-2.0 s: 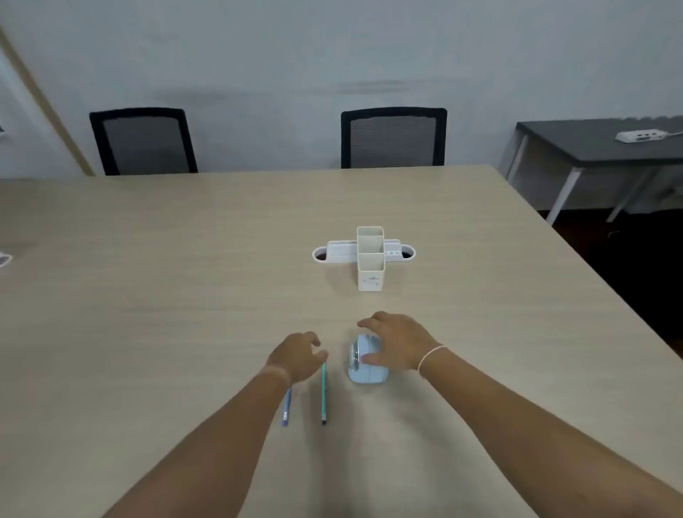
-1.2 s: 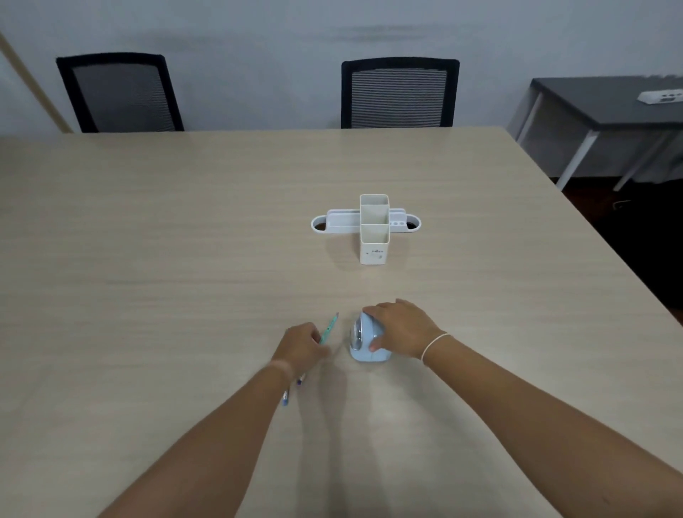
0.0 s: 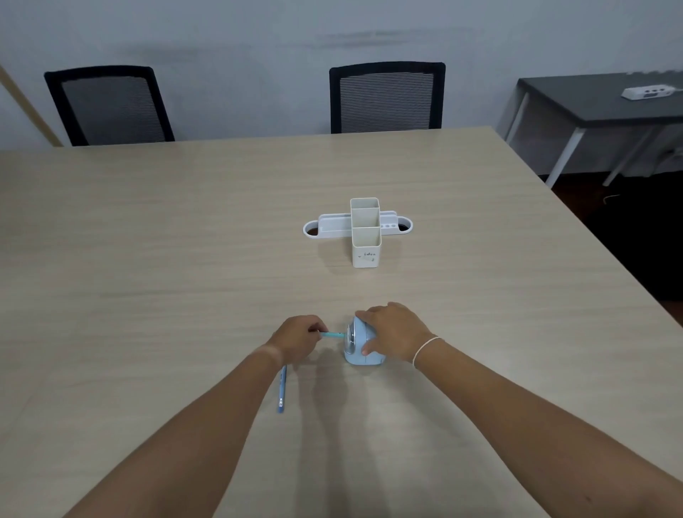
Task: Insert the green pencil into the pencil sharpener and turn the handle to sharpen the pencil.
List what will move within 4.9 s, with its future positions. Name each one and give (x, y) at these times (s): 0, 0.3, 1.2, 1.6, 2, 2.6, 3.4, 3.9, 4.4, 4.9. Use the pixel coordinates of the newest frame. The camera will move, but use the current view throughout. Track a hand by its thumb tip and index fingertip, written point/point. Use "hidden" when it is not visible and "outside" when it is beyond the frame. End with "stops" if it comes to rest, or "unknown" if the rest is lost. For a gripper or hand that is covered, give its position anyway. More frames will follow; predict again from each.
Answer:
green pencil: (323, 334) (335, 335) (309, 342) stops
left hand: (317, 333)/(325, 337) (329, 336)/(337, 338) (384, 349)/(377, 309) (381, 358)/(369, 322) stops
right hand: (361, 348)/(359, 316) (360, 346)/(358, 313) (412, 316)/(398, 298) (405, 337)/(400, 338) (413, 324)/(406, 321) (404, 314)/(399, 317) (411, 359)/(406, 360) (410, 352)/(405, 355) (410, 351)/(404, 353) (409, 336)/(404, 338)

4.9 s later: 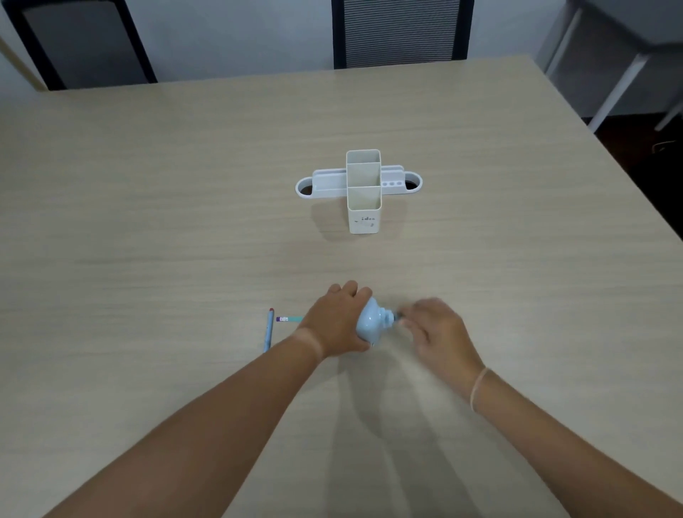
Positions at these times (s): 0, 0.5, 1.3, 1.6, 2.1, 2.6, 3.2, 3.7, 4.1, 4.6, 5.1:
green pencil: (295, 318) (295, 318) (295, 318) (295, 318) (295, 318) (295, 318) (295, 318) (295, 318) (312, 320) (298, 322) (278, 327)
light blue crank pencil sharpener: (366, 320) (366, 321) (365, 321) (366, 320) (365, 322) (366, 323) (367, 323) (362, 322) (350, 330) stops
left hand: (369, 344)/(364, 304) (370, 344)/(365, 301) (369, 344)/(365, 299) (369, 345)/(364, 303) (369, 346)/(364, 304) (369, 345)/(364, 303) (369, 346)/(364, 303) (371, 345)/(367, 273) (314, 326)/(318, 305) (290, 318)/(296, 314) (277, 338)/(274, 341)
right hand: (404, 321)/(399, 323) (404, 294)/(398, 296) (406, 354)/(400, 358) (401, 299)/(395, 303) (403, 295)/(396, 296) (401, 294)/(395, 297) (407, 296)/(400, 296) (405, 296)/(399, 279) (341, 331)/(336, 295) (345, 336)/(342, 302) (345, 335)/(339, 299)

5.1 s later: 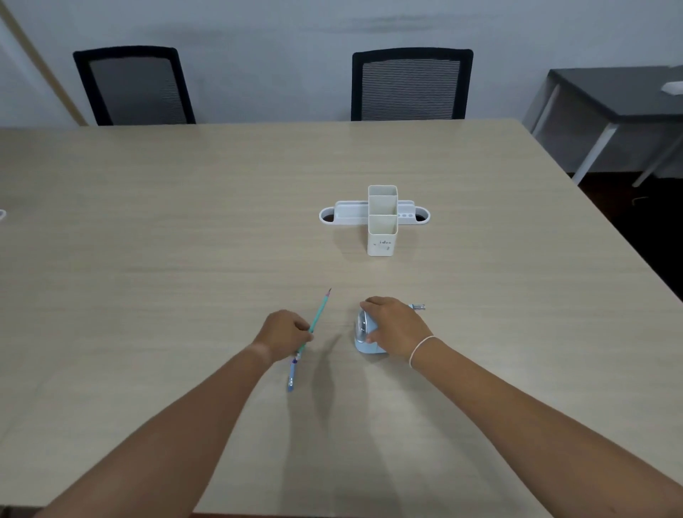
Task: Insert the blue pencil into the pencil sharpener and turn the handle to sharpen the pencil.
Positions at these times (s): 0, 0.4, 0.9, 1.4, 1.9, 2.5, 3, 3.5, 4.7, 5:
green pencil: (312, 326) (333, 349) (349, 352) stops
blue pencil: (292, 374) (292, 374) (292, 374) (299, 342) (318, 333) (328, 326) (345, 324) (347, 322) (326, 324) (326, 324)
light blue crank pencil sharpener: (372, 331) (372, 330) (372, 331) (372, 330) (373, 331) (373, 331) (372, 330) (371, 330) (389, 326) (387, 326)
left hand: (307, 338)/(304, 341) (324, 356)/(326, 352) (328, 343)/(321, 347) (294, 347)/(292, 347) (313, 336)/(321, 332) (317, 322)/(328, 326) (337, 321)/(348, 326) (342, 321)/(344, 321) (391, 348)/(381, 311) (391, 346)/(382, 312)
right hand: (369, 336)/(363, 306) (369, 335)/(364, 305) (369, 335)/(363, 308) (369, 336)/(362, 305) (368, 336)/(362, 300) (367, 335)/(362, 305) (366, 336)/(362, 304) (363, 335)/(359, 300) (422, 349)/(420, 356) (414, 309)/(410, 314)

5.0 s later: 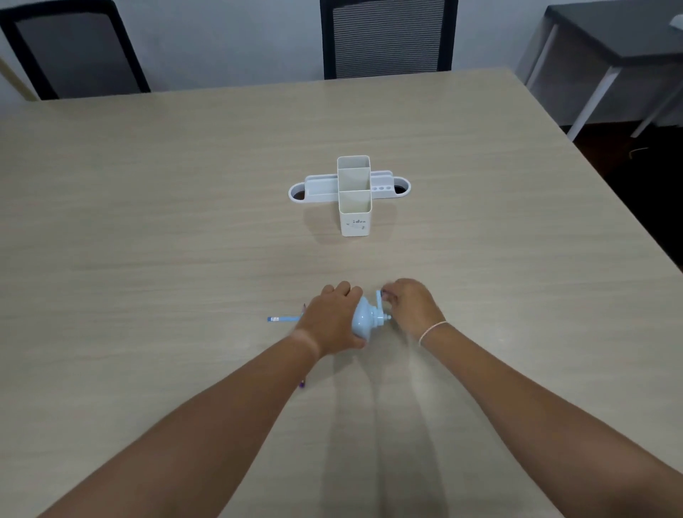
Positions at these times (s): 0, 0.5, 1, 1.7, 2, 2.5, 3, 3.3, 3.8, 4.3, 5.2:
right hand: (390, 296)/(386, 302) (388, 302)/(385, 307) (391, 312)/(388, 318) (392, 344)/(388, 346) (389, 312)/(385, 316) (391, 311)/(388, 317) (389, 302)/(385, 305) (396, 326)/(388, 327) (396, 327)/(392, 332) (394, 290)/(387, 292) (402, 339)/(393, 339)

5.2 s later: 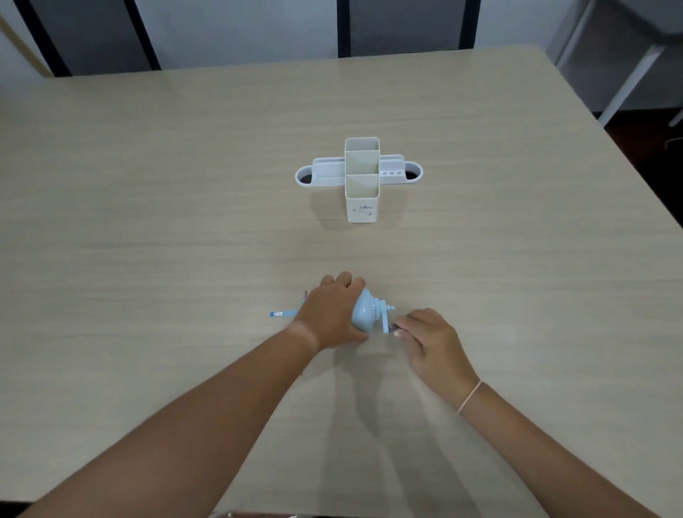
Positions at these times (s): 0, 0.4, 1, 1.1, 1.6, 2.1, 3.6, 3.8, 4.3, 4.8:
right hand: (404, 332)/(394, 331) (400, 338)/(396, 346) (398, 281)/(390, 284) (397, 287)/(388, 289) (398, 281)/(389, 279) (397, 281)/(389, 282) (400, 338)/(389, 336) (395, 283)/(384, 282) stops

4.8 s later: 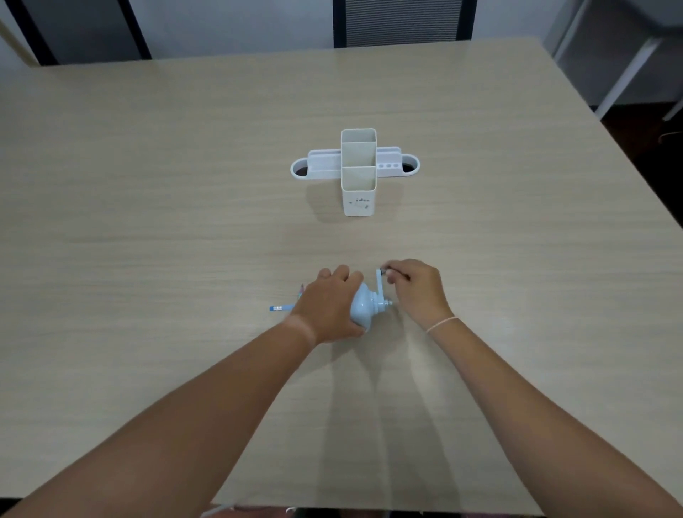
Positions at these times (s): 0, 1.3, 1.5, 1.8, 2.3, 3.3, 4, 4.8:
blue pencil: (286, 308) (286, 308) (286, 308) (272, 325) (175, 317) (216, 360) (213, 397) (213, 397)
light blue crank pencil sharpener: (359, 307) (349, 310) (344, 311) (343, 311) (341, 312) (342, 312) (341, 312) (349, 311)
left hand: (362, 330)/(354, 289) (339, 329)/(338, 263) (312, 318)/(317, 283) (304, 305)/(300, 314) (211, 299)/(215, 304) (281, 335)/(280, 330) (284, 335)/(278, 328) (346, 304)/(344, 274)
right hand: (393, 274)/(384, 271) (382, 283)/(375, 260) (340, 313)/(335, 276) (338, 320)/(330, 280) (339, 319)/(329, 282) (341, 320)/(332, 282) (339, 319)/(331, 278) (417, 307)/(424, 279)

